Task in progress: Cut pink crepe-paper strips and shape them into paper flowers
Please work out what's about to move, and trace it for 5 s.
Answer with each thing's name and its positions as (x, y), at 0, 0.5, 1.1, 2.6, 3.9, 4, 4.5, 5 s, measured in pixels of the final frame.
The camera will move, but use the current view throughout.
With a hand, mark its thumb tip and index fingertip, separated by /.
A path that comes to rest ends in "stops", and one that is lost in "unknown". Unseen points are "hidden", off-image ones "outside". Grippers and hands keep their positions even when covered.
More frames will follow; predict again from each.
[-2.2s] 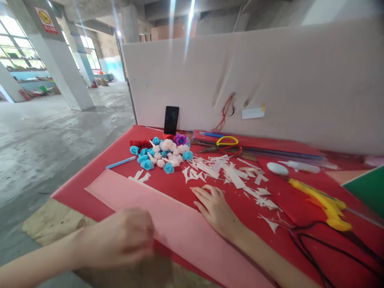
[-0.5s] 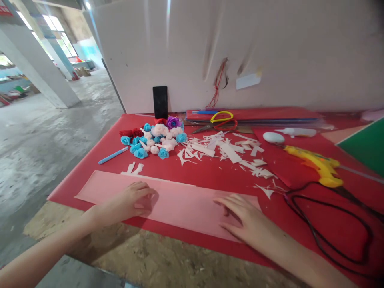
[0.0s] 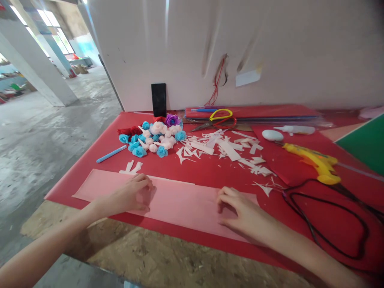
left hand: (146, 206)/(150, 194) (146, 204)/(153, 194) (162, 193)/(164, 184) (233, 192)/(230, 190) (223, 181)/(219, 186) (215, 174)/(216, 181) (190, 159)/(187, 164) (192, 172)/(191, 177)
right hand: (223, 217)/(220, 211) (224, 197)/(219, 205) (229, 190)/(232, 199) (234, 185)/(240, 219) (229, 184)/(237, 213) (232, 186)/(237, 210) (216, 165)/(219, 176) (215, 121)/(217, 115)

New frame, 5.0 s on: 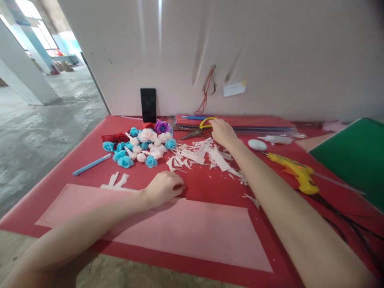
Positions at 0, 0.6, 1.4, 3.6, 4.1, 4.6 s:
long pink crepe-paper strip: (156, 224) (156, 224) (156, 224) (148, 206) (141, 205) (143, 205)
scissors with yellow and red handles: (203, 129) (203, 128) (236, 174) (237, 183) (304, 213) (288, 227)
left hand: (183, 185)/(182, 190) (186, 183)/(180, 189) (197, 156)/(200, 154) (191, 241)/(201, 220) (178, 227)/(181, 209) (181, 224)/(188, 215)
right hand: (204, 129)/(206, 123) (202, 129)/(203, 122) (228, 162)/(219, 168) (221, 176)/(222, 179) (274, 209)/(270, 189) (305, 228)/(265, 205)

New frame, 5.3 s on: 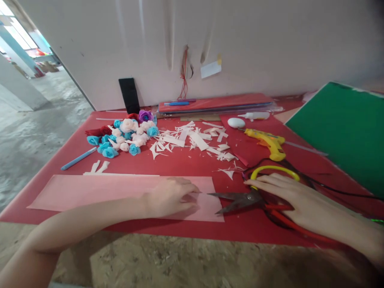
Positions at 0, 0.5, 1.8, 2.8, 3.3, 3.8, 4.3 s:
scissors with yellow and red handles: (257, 198) (258, 211) (263, 216) (246, 215) (238, 215) (236, 218) (233, 218)
left hand: (196, 205)/(198, 196) (200, 202)/(205, 200) (200, 196)/(201, 197) stops
right hand: (283, 201)/(245, 183) (289, 213)/(245, 195) (277, 212)/(251, 202) unknown

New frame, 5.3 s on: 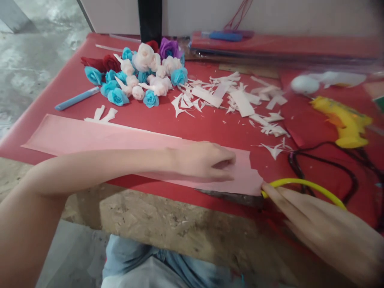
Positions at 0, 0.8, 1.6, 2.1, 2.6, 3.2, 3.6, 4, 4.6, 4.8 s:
long pink crepe-paper strip: (147, 143) (134, 139) (131, 139) (131, 139) (134, 139) (133, 139) (134, 139) (135, 140) (137, 139) (138, 138)
scissors with yellow and red handles: (263, 198) (264, 198) (243, 196) hidden hidden (223, 191) (229, 193) (227, 193) (215, 190) (212, 189)
left hand: (231, 175)/(227, 169) (188, 157)/(205, 148) (190, 156)/(207, 148) (190, 156)/(206, 149) (190, 156)/(206, 149) (189, 157)/(206, 151) (187, 155)/(207, 151) (188, 155)/(208, 151) (189, 156)/(208, 154) (189, 156)/(207, 156)
right hand: (300, 211)/(265, 186) (300, 205)/(268, 177) (258, 200)/(241, 181) unknown

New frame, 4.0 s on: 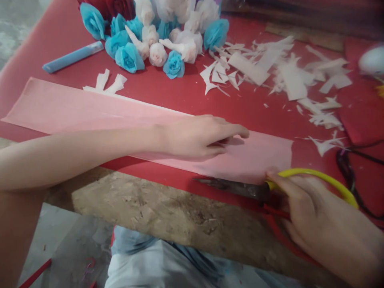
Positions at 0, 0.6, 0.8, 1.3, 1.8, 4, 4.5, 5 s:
long pink crepe-paper strip: (150, 120) (152, 119) (154, 118) (154, 112) (167, 115) (173, 120) stops
scissors with yellow and red handles: (265, 192) (250, 188) (245, 186) (244, 188) (258, 190) (239, 190) (234, 185) (222, 186)
left hand: (221, 144)/(246, 140) (222, 145)/(247, 145) (222, 145)/(246, 147) (214, 145)/(239, 136) (196, 142)/(207, 151) (208, 151)/(214, 155) stops

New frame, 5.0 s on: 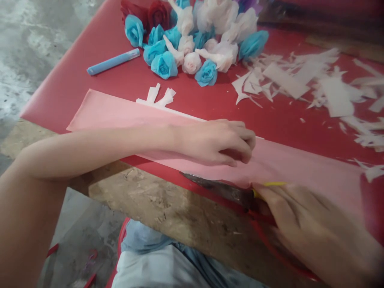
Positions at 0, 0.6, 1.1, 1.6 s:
long pink crepe-paper strip: (203, 126) (203, 127) (202, 127) (206, 166)
scissors with yellow and red handles: (250, 199) (251, 199) (238, 195) (225, 192)
left hand: (239, 162)/(242, 168) (237, 162)/(241, 169) (240, 162)/(240, 167) (234, 159)/(254, 150)

